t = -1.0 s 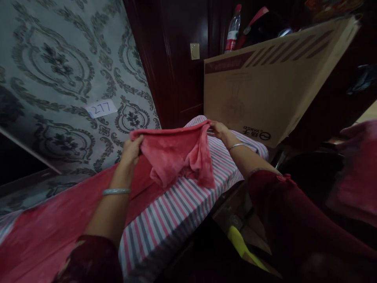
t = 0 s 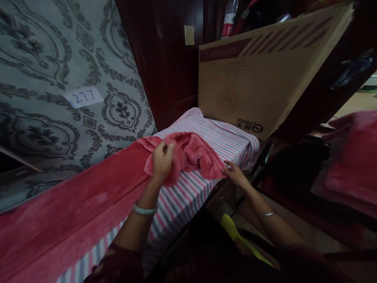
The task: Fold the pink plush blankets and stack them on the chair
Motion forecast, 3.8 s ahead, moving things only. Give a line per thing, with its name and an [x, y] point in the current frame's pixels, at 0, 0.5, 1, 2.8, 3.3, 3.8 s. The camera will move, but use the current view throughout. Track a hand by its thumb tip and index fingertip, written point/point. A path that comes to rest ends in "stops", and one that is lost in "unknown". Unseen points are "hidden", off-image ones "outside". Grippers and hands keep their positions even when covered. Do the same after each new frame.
pink plush blanket: [109, 189] [110, 194] [117, 194] [121, 180] [122, 177] [114, 184]
left hand: [173, 143]/[172, 152] [204, 162]/[206, 165] [214, 173]/[219, 172] [224, 191]/[227, 192] [222, 182]/[225, 183] [234, 190]/[236, 186]
right hand: [220, 168]/[221, 162] [218, 165]/[218, 159] [223, 169]/[222, 159] [217, 143]/[220, 138] unknown

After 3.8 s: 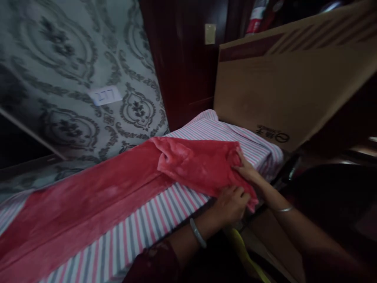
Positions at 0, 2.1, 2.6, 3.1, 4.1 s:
pink plush blanket: [124, 181] [153, 167] [185, 160] [160, 168] [150, 178]
left hand: [246, 206]/[249, 201] [129, 208]/[133, 203] [134, 210]/[141, 202] [129, 221]/[131, 214] outside
right hand: [231, 164]/[231, 149] [233, 117]/[232, 119] unknown

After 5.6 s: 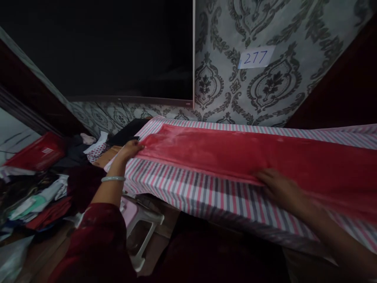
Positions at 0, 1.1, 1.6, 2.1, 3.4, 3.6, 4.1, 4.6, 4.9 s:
pink plush blanket: [268, 159] [199, 165] [185, 155] [191, 162] [224, 153] [230, 156] [235, 158] [240, 160] [250, 161]
right hand: [264, 183]/[250, 178] [173, 133]/[175, 133] [166, 117]/[169, 118] [164, 127]/[169, 129] [207, 176]/[197, 172] [212, 173]/[201, 172] [213, 178]/[203, 176] [210, 179]/[207, 181] [214, 182]/[208, 178]

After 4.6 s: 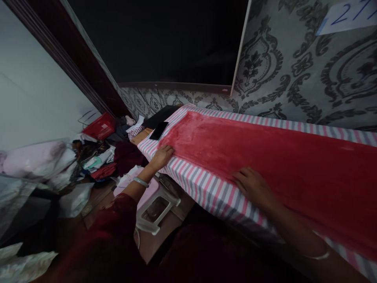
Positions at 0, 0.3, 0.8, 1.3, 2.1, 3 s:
pink plush blanket: [283, 165] [300, 169] [324, 176] [324, 174] [320, 174] [279, 164]
left hand: [172, 153]/[175, 153] [176, 147]/[180, 141] [192, 146]/[190, 135] [248, 186]/[255, 178] [257, 186]/[268, 186] [238, 131]/[241, 124]
right hand: [236, 177]/[231, 179] [240, 182]/[233, 175] [287, 204]/[283, 183] [372, 239]/[356, 217] outside outside

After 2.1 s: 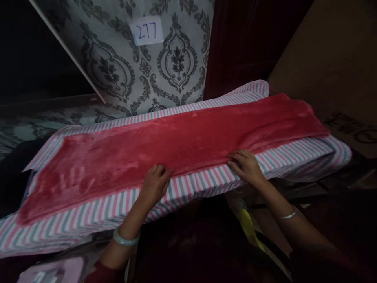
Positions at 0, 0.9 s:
pink plush blanket: [188, 143] [174, 149]
left hand: [167, 176]/[174, 170] [133, 140]/[134, 133]
right hand: [229, 160]/[225, 158] [215, 121]/[211, 118]

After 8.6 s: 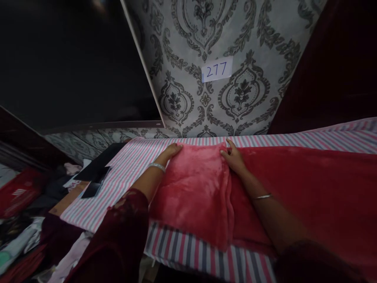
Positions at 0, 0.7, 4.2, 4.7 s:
pink plush blanket: [259, 189] [262, 188] [190, 187] [197, 195]
right hand: [220, 152]/[224, 139] [225, 154]/[227, 143] [162, 152]/[162, 148] [170, 152]/[173, 152]

